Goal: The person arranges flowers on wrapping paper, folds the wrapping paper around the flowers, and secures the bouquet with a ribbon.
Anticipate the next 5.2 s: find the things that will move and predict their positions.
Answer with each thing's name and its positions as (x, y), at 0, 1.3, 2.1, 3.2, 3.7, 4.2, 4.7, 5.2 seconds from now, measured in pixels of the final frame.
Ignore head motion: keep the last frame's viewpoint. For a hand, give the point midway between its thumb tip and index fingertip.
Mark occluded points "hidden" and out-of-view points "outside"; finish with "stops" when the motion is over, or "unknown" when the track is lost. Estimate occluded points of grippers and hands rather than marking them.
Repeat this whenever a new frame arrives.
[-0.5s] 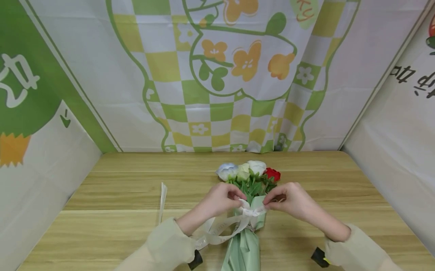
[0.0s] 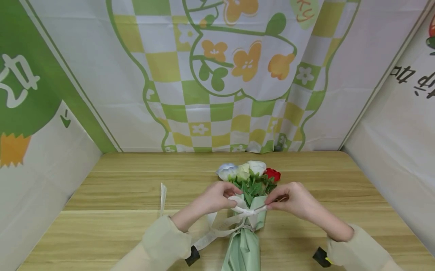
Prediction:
white ribbon: (235, 218) (235, 219) (233, 217) (229, 217) (227, 216) stops
left hand: (232, 198) (223, 195) (211, 202) (192, 202) (184, 203) (184, 201) (184, 200) (190, 192)
right hand: (259, 204) (264, 201) (271, 207) (275, 216) (279, 217) (282, 221) (283, 219) (279, 206)

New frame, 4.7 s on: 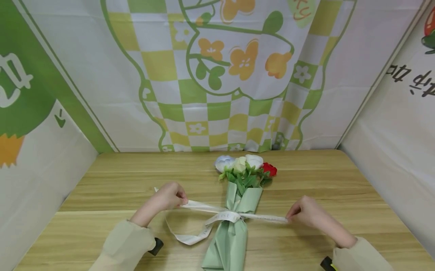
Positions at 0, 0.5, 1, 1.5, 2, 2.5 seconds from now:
left hand: (181, 200) (187, 192) (192, 192) (193, 194) stops
right hand: (280, 218) (277, 205) (255, 198) (230, 206) (226, 215) (247, 226)

